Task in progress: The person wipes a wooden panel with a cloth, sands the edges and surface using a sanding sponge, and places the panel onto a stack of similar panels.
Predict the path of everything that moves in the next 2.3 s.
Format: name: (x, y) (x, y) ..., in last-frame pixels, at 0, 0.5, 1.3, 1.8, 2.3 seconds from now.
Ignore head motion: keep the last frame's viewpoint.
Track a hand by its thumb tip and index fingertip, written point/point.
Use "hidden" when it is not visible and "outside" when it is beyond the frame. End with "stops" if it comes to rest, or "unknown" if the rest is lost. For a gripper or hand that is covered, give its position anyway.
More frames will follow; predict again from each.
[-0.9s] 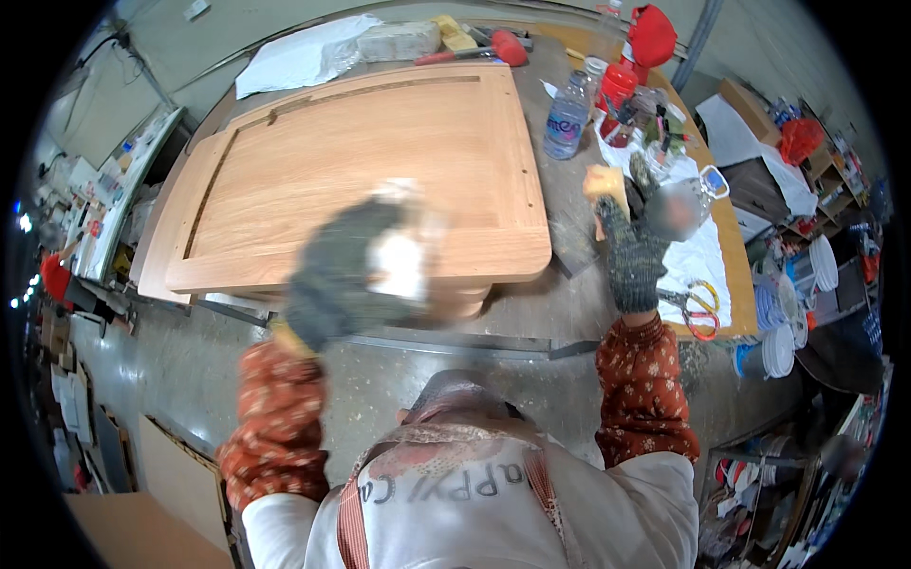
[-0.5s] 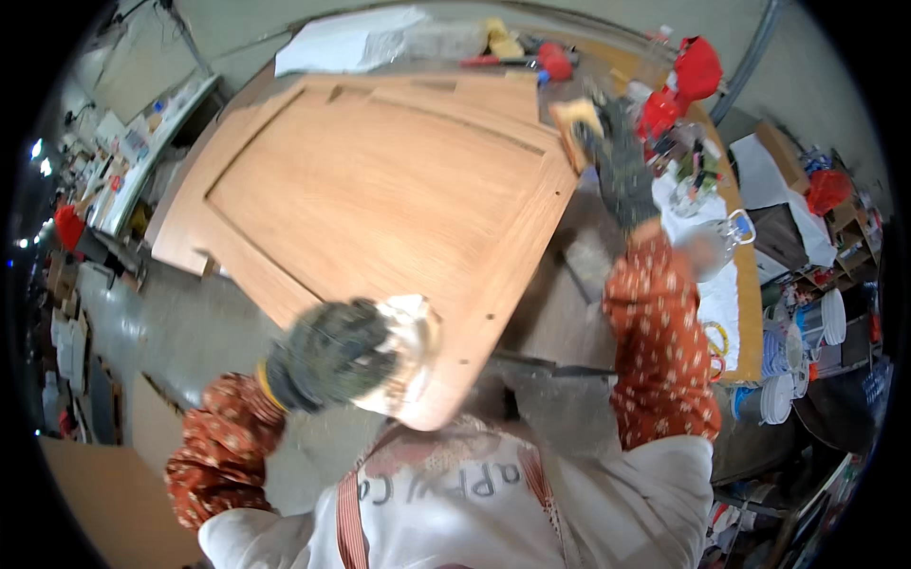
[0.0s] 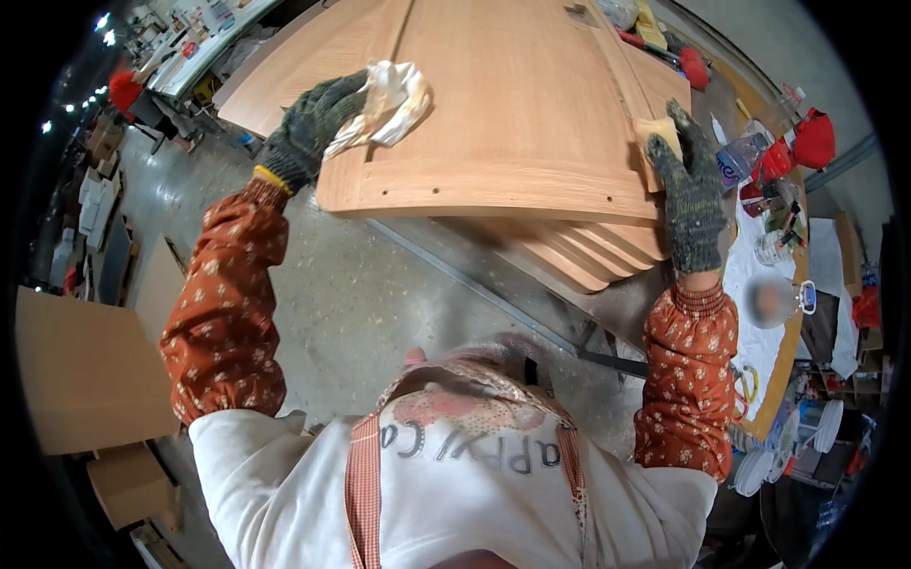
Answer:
wooden panel with rounded corners and grooves: (501, 83) (496, 81) (364, 57) (364, 57) (476, 93)
crumpled white cloth: (387, 104) (431, 95) (396, 250) (346, 196) (364, 139)
tan sanding sponge: (655, 148) (436, 206) (352, 118) (422, 242) (670, 241)
left hand: (353, 125)/(370, 90) (395, 124)/(409, 80) (398, 273)/(388, 252) (352, 224)/(336, 210) (358, 172)/(355, 132)
right hand: (658, 147)/(673, 113) (441, 212)/(432, 179) (354, 130)/(353, 112) (438, 271)/(403, 224) (642, 252)/(654, 230)

